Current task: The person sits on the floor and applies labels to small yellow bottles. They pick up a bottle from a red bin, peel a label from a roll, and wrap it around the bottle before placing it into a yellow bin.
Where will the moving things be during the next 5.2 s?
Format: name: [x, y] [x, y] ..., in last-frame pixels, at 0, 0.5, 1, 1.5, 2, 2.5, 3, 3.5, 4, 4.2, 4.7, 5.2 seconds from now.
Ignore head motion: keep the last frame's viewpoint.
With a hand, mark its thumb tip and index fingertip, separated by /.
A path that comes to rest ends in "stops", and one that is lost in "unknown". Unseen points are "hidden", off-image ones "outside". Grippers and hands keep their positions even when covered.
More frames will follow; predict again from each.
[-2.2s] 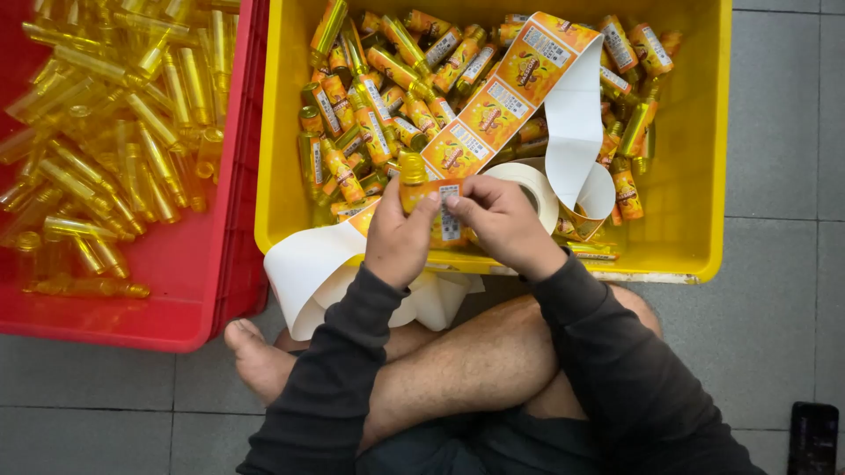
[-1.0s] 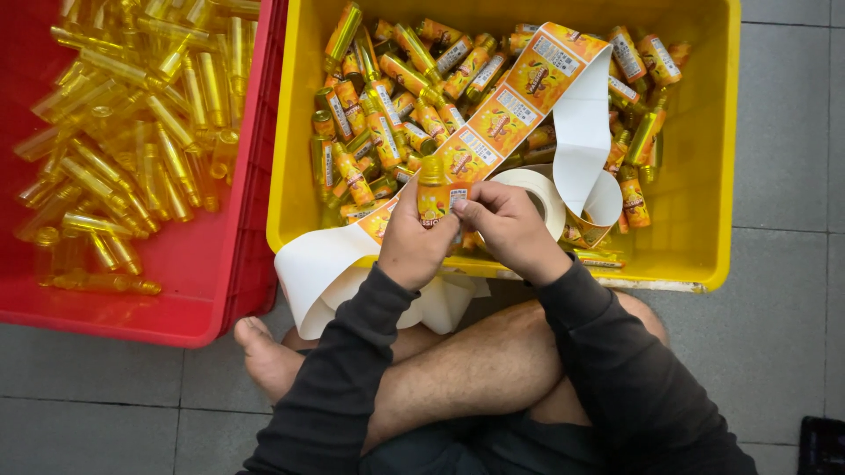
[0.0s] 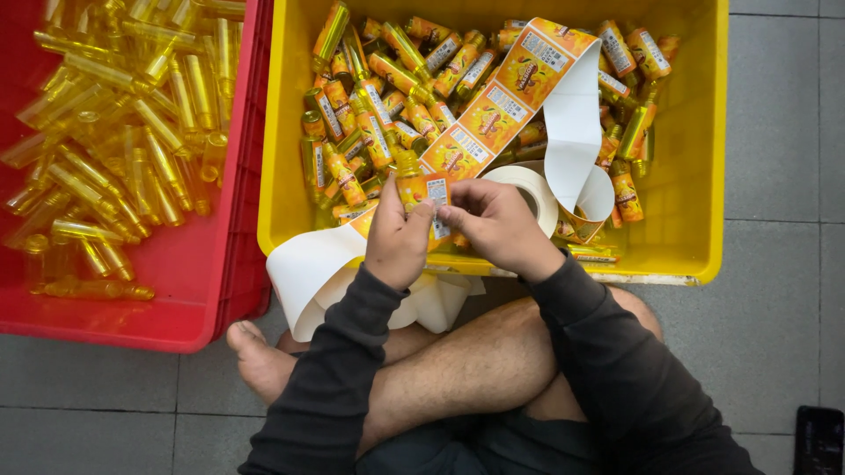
small yellow bottle: [415, 193] [414, 193] [412, 195] [395, 203] [379, 208] [394, 202] [416, 197] [344, 191] [327, 171] stops
orange printed label: [425, 201] [422, 200] [417, 200] [402, 210] [398, 220] [416, 209] [436, 202] hidden hidden hidden hidden hidden
roll of orange labels with unwound strip: [491, 120] [491, 120] [491, 120] [491, 120] [491, 120] [491, 120] [491, 120] [484, 123] [457, 140] [469, 143] [468, 168] [456, 187]
orange printed label: hidden hidden hidden hidden hidden hidden hidden hidden hidden hidden [446, 216] [442, 238]
left hand: [427, 203]/[424, 170] [434, 214]/[426, 181] [422, 198]/[413, 173] [419, 207]/[406, 191] [375, 179]/[377, 176] [405, 183]/[395, 183] [425, 191]/[415, 180] [414, 233]/[376, 189] [395, 259]/[391, 248] [358, 235]/[362, 218] [431, 289]/[351, 231] [429, 283]/[427, 267]
right hand: [438, 214]/[441, 213] [435, 215]/[434, 189] [435, 222]/[432, 188] [425, 232]/[419, 201] [411, 228]/[414, 200] [437, 198]/[429, 189] [453, 170]/[434, 176] [437, 185]/[449, 166] [435, 205]/[444, 184] [428, 205]/[424, 169] [482, 174]/[507, 176] [514, 202]/[484, 176]

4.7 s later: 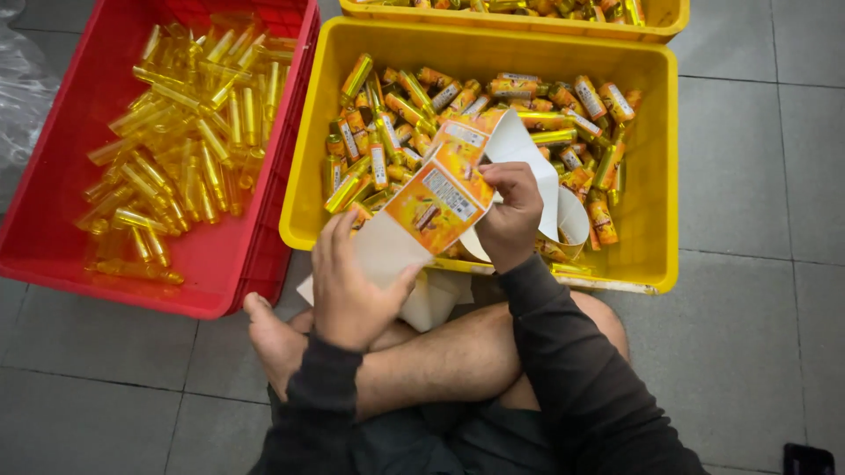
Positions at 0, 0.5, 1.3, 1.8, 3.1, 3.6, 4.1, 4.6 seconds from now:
roll of orange labels with unwound strip: [452, 172] [448, 196] [441, 193] [440, 181] [430, 175] stops
orange printed label: [433, 208] [434, 238] [424, 223] [486, 200] [178, 187] [210, 235] [426, 193] [500, 157]
left hand: [418, 265]/[358, 210] [422, 279]/[421, 267] [419, 288]/[422, 278] [384, 278]/[384, 229] [145, 233]/[115, 218] [151, 263]/[147, 262] [122, 254]/[119, 258] [315, 159]/[265, 118]
right hand: [465, 181]/[484, 182] [494, 208]/[468, 185] [430, 271]/[425, 255] [521, 208]/[506, 206] [188, 184]/[195, 196] [222, 229]/[236, 247] [439, 192]/[436, 197] [508, 164]/[511, 192]

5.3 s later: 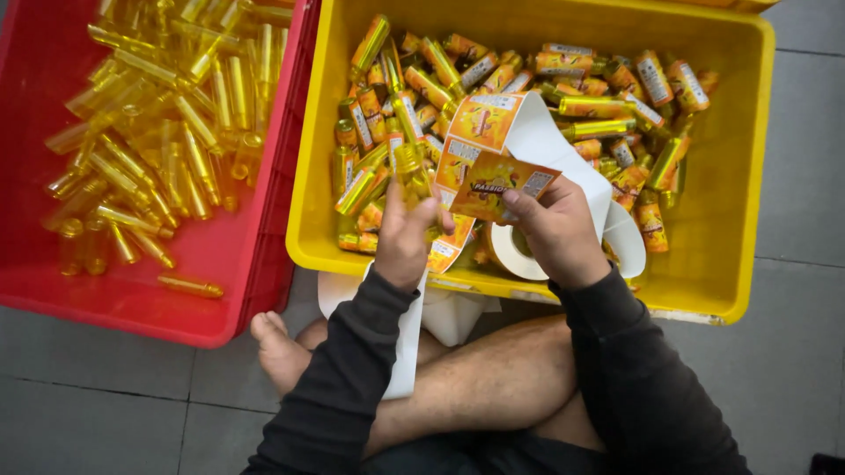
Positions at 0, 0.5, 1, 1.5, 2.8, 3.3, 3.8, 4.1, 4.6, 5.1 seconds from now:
small yellow bottle: [416, 178] [426, 177] [426, 193] [436, 181] [442, 193] [440, 196] [442, 197] [447, 203] [449, 204] [437, 208]
orange printed label: [502, 189] [505, 196] [509, 210] [510, 206] [489, 216] [484, 217] [483, 218] [483, 220] [479, 209] [468, 218]
left hand: [428, 202]/[421, 166] [419, 201]/[415, 159] [426, 199]/[432, 163] [439, 213]/[429, 167] [433, 212]/[429, 166] [434, 212]/[431, 166] [435, 216]/[437, 165] [436, 222]/[444, 174] [482, 255]/[444, 174] [436, 200]/[454, 174]
right hand: [509, 195]/[505, 182] [513, 205]/[508, 181] [509, 208]/[511, 195] [514, 203]/[503, 182] [496, 204]/[489, 207] [488, 202]/[481, 209] [489, 203]/[483, 211] [491, 205]/[484, 209] [499, 196]/[489, 199] [480, 202]/[476, 210]

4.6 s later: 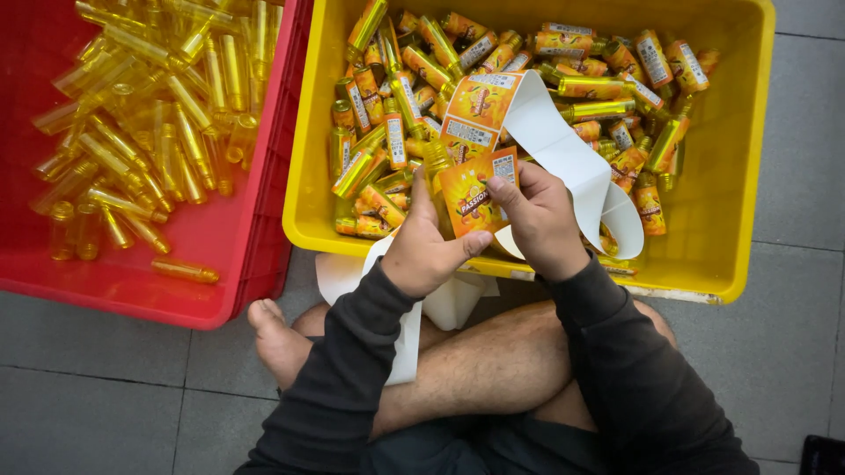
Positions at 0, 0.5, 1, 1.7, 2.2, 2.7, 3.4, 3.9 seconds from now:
orange printed label: [477, 193] [466, 202] [461, 202] [468, 191] [467, 194] [468, 191] [465, 197] [461, 202]
left hand: [479, 239]/[441, 158] [433, 184]/[451, 157] [431, 179]/[455, 169] [478, 226]/[460, 174] [475, 211]/[461, 174] [477, 230]/[457, 172] [425, 181]/[449, 159] [419, 179]/[444, 161]
right hand: [497, 179]/[487, 183] [478, 186]/[473, 194] [472, 184]/[470, 194] [479, 173]/[476, 186] [479, 179]/[473, 189] [478, 174]/[471, 182] [474, 176]/[469, 186] [477, 182]/[474, 194]

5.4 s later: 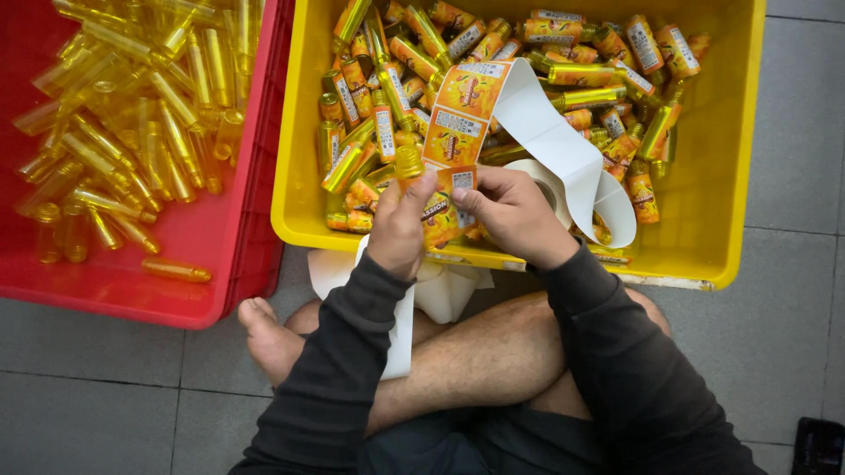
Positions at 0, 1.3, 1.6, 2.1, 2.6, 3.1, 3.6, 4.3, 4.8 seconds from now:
small yellow bottle: [416, 191] [439, 176] [435, 180] [432, 184] [424, 191] [421, 189] [413, 181] [419, 181] [416, 188]
orange printed label: [444, 205] [457, 184] [451, 188] [444, 197] [446, 206] [443, 202] [429, 192] [436, 192] [436, 193]
left hand: [423, 176]/[437, 172] [455, 209]/[438, 159] [455, 204]/[452, 175] [443, 189]/[444, 182] [428, 169]/[442, 176] [417, 165]/[442, 161] [431, 164]/[430, 171] [415, 175]/[419, 149] [405, 165]/[418, 148]
right hand: [452, 192]/[451, 203] [475, 169]/[470, 179] [462, 177]/[457, 188] [462, 180]/[455, 196] [456, 198]/[455, 213] [456, 194]/[455, 210] [446, 206]/[450, 211] [451, 196]/[452, 205] [454, 189]/[454, 197]

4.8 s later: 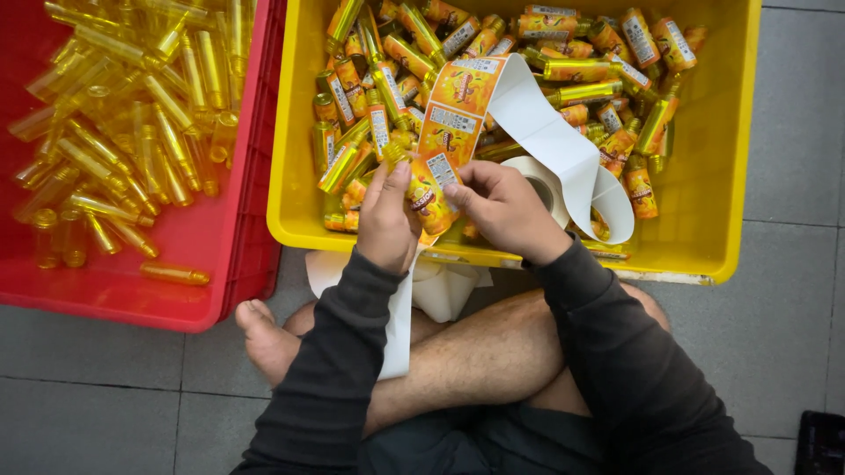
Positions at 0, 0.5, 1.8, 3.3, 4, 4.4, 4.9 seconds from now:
small yellow bottle: [413, 186] [409, 187] [408, 190] [390, 194] [379, 187] [385, 194] [405, 195]
orange printed label: [433, 191] [430, 197] [422, 191] [408, 207] [389, 194] hidden hidden
left hand: [401, 164]/[414, 146] [413, 168]/[418, 159] [421, 180]/[413, 165] [398, 174]/[367, 151] [394, 178]/[374, 161] [394, 175]/[379, 172] [411, 174]/[399, 177]
right hand: [451, 187]/[451, 195] [443, 200]/[449, 209] [439, 207]/[445, 217] [425, 215]/[424, 210] [421, 214]/[423, 210] [409, 206]/[419, 193] [416, 195]/[418, 187]

